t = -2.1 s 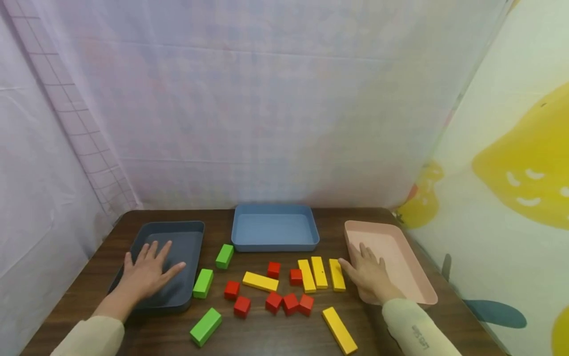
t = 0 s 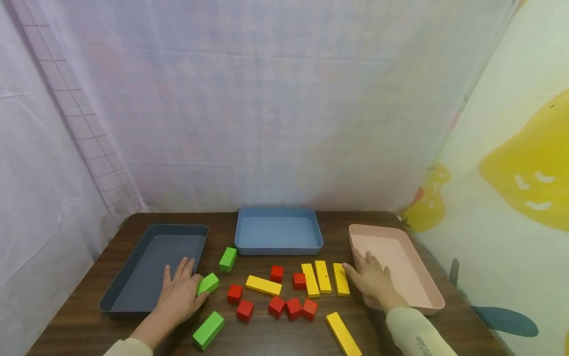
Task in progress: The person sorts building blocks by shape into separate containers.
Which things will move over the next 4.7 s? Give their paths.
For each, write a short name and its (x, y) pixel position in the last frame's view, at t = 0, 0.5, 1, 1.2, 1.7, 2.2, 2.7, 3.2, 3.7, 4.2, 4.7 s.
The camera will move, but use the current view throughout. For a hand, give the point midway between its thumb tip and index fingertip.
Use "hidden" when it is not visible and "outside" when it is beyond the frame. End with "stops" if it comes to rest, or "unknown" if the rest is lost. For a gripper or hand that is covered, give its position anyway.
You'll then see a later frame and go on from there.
green rectangular block: (207, 285) (196, 262) (154, 259) (154, 262) (159, 268) stops
left hand: (215, 284) (205, 261) (164, 259) (163, 262) (167, 269) (167, 265) (176, 257) (208, 279) (224, 316) (227, 322) (223, 325)

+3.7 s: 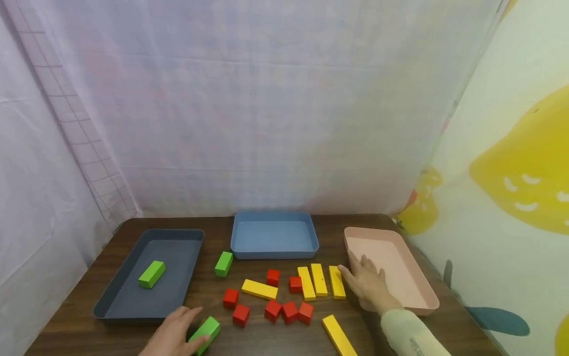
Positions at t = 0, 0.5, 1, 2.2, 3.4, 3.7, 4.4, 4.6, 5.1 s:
green rectangular block: (204, 334) (204, 334) (204, 333) (174, 279) (164, 272) stops
left hand: (219, 321) (223, 327) (219, 330) (188, 275) (177, 265) (183, 261) (201, 256) (210, 254) (233, 255)

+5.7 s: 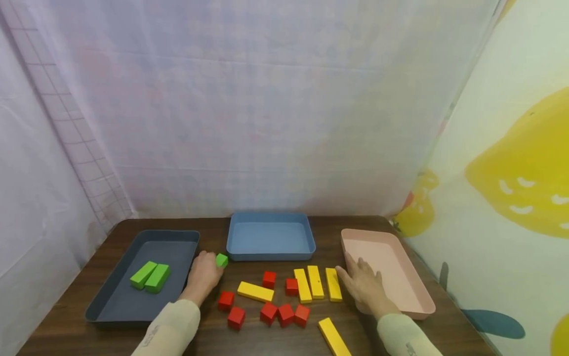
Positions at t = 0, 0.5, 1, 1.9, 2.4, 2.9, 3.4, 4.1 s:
green rectangular block: (220, 262) (215, 258) (184, 250) (172, 268) (177, 273) stops
left hand: (228, 264) (222, 257) (195, 248) (184, 266) (192, 260) (211, 257) (219, 261) (240, 240)

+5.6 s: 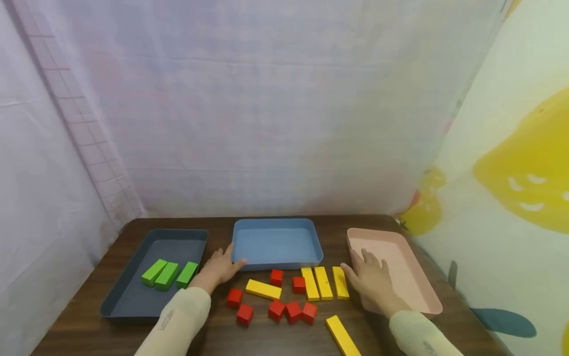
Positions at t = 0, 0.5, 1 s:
right hand: (353, 255) (336, 303) (346, 335)

